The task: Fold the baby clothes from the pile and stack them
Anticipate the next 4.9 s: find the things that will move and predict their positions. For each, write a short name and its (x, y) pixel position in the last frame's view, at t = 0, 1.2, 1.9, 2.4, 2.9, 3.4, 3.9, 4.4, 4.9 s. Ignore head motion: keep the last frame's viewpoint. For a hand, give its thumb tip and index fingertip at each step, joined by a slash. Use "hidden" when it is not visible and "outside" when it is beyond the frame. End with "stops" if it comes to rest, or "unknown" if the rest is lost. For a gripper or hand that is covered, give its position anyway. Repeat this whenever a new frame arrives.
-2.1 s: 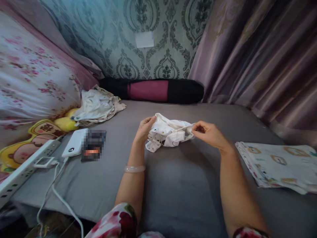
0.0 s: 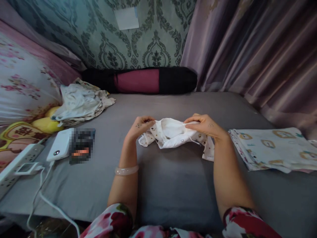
white patterned baby shirt: (174, 134) (177, 128) (168, 126) (163, 117) (172, 102) (173, 111) (171, 110) (173, 117) (170, 121)
left hand: (156, 122)/(156, 123) (164, 119)/(161, 119) (145, 110)/(143, 112) (135, 83)/(132, 86) (150, 82)/(148, 85) (155, 83)/(152, 85) (149, 83)/(146, 86) (152, 86)/(150, 87) (155, 87)/(151, 89)
right hand: (186, 126)/(184, 124) (192, 113)/(191, 113) (188, 113)/(187, 113) (198, 85)/(198, 85) (204, 88)/(200, 90) (203, 90)/(200, 91) (200, 91)/(200, 92) (199, 93)/(198, 94) (197, 93)/(197, 95)

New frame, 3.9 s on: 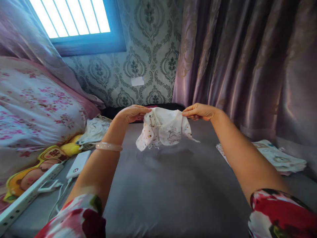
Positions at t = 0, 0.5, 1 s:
white patterned baby shirt: (165, 128) (167, 132) (165, 134)

